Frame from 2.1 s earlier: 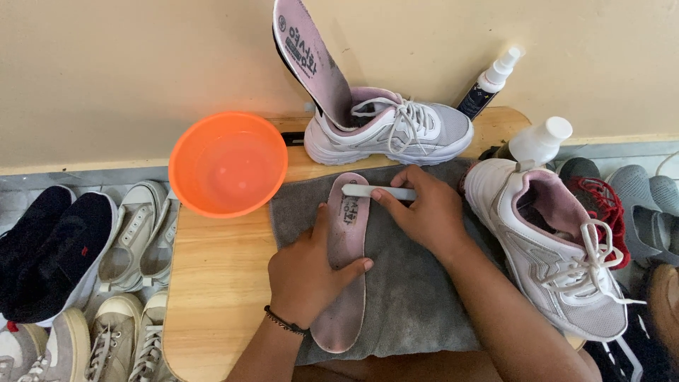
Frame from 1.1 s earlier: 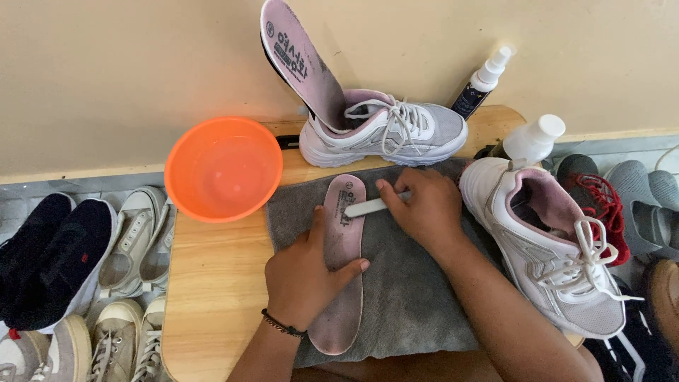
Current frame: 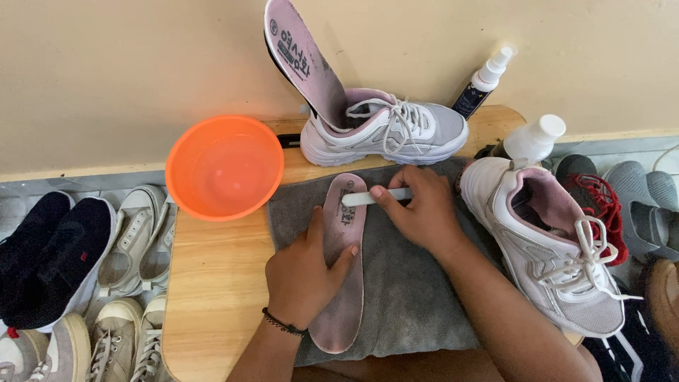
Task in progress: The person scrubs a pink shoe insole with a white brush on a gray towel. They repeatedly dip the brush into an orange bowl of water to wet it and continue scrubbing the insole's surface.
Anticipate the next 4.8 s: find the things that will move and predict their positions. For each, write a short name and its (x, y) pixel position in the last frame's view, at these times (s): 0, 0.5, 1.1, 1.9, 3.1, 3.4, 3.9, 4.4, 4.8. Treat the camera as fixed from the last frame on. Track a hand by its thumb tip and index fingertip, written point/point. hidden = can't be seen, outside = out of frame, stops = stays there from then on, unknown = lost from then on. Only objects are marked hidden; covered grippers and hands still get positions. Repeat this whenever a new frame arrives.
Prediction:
white brush: (377, 196) (375, 198) (376, 194) (377, 195) (375, 208) (377, 210) (368, 211) (382, 196) (376, 203)
left hand: (350, 247)/(315, 211) (353, 250)/(314, 209) (355, 251)/(315, 209) (363, 257)/(319, 199) stops
right hand: (375, 193)/(395, 194) (372, 197)/(393, 194) (382, 189)/(395, 187) (374, 196)/(396, 191) (371, 210)/(396, 203) (376, 212)/(400, 206) (363, 215)/(388, 208) (380, 195)/(404, 194) (374, 203)/(399, 199)

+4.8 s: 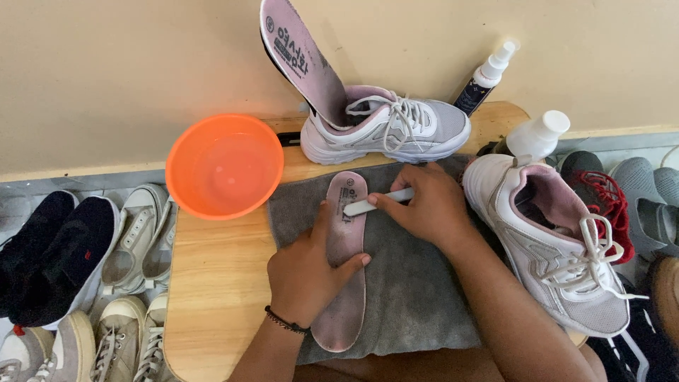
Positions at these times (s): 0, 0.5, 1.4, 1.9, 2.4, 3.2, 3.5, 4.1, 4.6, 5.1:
white brush: (378, 202) (369, 210) (371, 206) (364, 229) (362, 222) (368, 214) (363, 225) (357, 235) (362, 217) (380, 188)
right hand: (375, 201)/(400, 198) (364, 214)/(389, 204) (368, 208)/(391, 202) (361, 234)/(382, 223) (360, 226)/(379, 216) (364, 217)/(388, 210) (367, 229)/(379, 216) (355, 243)/(368, 228) (361, 219)/(379, 213) (376, 188)/(400, 186)

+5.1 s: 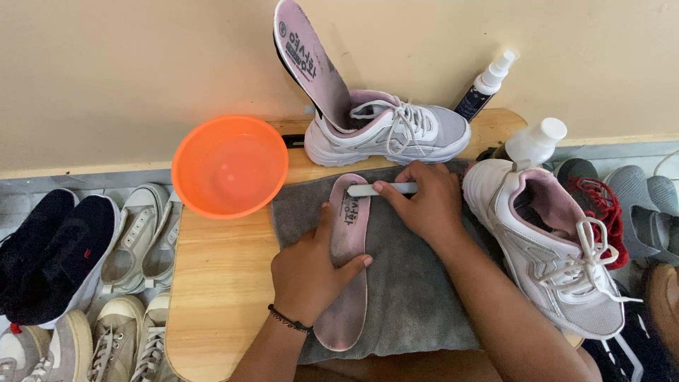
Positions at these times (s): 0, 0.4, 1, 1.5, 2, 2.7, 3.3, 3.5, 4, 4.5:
white brush: (382, 189) (382, 189) (382, 189) (377, 208) (375, 203) (373, 210) (379, 187) (362, 194) (273, 161) (277, 159)
pink shoe insole: (345, 260) (345, 260) (346, 260) (345, 262) (345, 261) (345, 262) (361, 290) (364, 292) stops
left hand: (367, 257)/(323, 204) (368, 258)/(324, 203) (367, 258)/(324, 203) (367, 259)/(325, 205) (367, 258)/(326, 202) (365, 258)/(325, 206) (364, 255)/(340, 224) (364, 254)/(344, 224) (368, 259)/(345, 221) (372, 257)/(345, 216)
right hand: (379, 189)/(402, 187) (379, 189)/(401, 188) (380, 188)/(399, 187) (373, 211)/(396, 208) (373, 205)/(394, 201) (372, 212)/(391, 206) (379, 197)/(391, 188) (366, 206)/(375, 189) (274, 169)/(286, 149) (279, 166)/(291, 146)

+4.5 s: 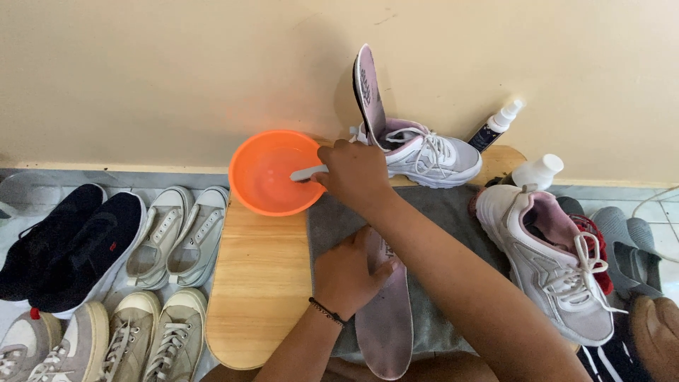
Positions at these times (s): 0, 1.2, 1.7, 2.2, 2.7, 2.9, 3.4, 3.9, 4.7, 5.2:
white brush: (318, 171) (419, 236) (406, 228) (404, 222) (411, 230) (416, 246) (403, 232) (394, 221) (402, 265) (402, 264)
left hand: (394, 262)/(370, 226) (411, 288)/(400, 245) (405, 294)/(399, 244) (406, 299)/(401, 247) (409, 299)/(398, 252) (412, 299)/(402, 252) (408, 299)/(394, 249) (410, 297)/(387, 257) (400, 289)/(389, 267) (400, 290)/(390, 271)
right hand: (319, 177)/(332, 161) (428, 248)/(426, 235) (417, 240)/(418, 226) (413, 235)/(416, 220) (421, 243)/(418, 234) (429, 259)/(425, 249) (412, 248)/(412, 236) (402, 235)/(402, 222) (410, 284)/(412, 276) (410, 281)/(413, 273)

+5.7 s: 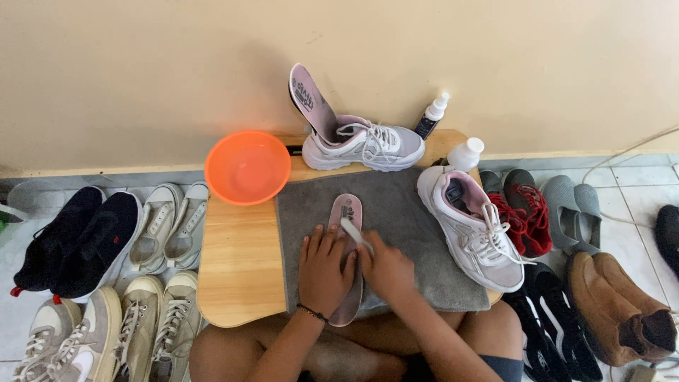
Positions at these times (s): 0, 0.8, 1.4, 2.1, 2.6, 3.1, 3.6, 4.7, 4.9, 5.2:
white brush: (355, 236) (348, 208) (357, 214) (368, 234) (357, 204) (356, 220) (357, 243) (353, 228) (358, 242) (348, 207)
right hand: (361, 250)/(365, 242) (352, 219)/(354, 213) (361, 227)/(365, 221) (370, 245)/(375, 239) (360, 214)/(364, 207) (361, 232)/(364, 226) (365, 257)/(366, 248) (358, 241)/(360, 232) (364, 257)/(366, 249) (352, 218)/(355, 210)

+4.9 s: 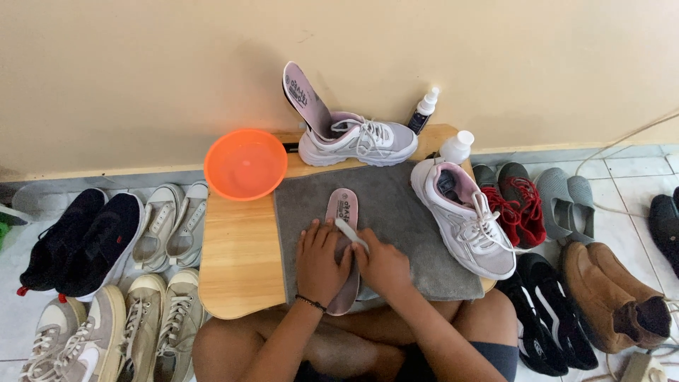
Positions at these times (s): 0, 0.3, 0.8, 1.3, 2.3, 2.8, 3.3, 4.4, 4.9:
white brush: (352, 235) (342, 201) (346, 207) (351, 229) (341, 213) (347, 203) (356, 233) (363, 222) (363, 206)
right hand: (359, 249)/(361, 241) (346, 211)/(349, 204) (352, 218)/(353, 211) (357, 243)/(359, 235) (347, 226)/(348, 217) (352, 213)/(356, 207) (362, 245)/(365, 238) (366, 235)/(371, 227) (366, 215)/(371, 208)

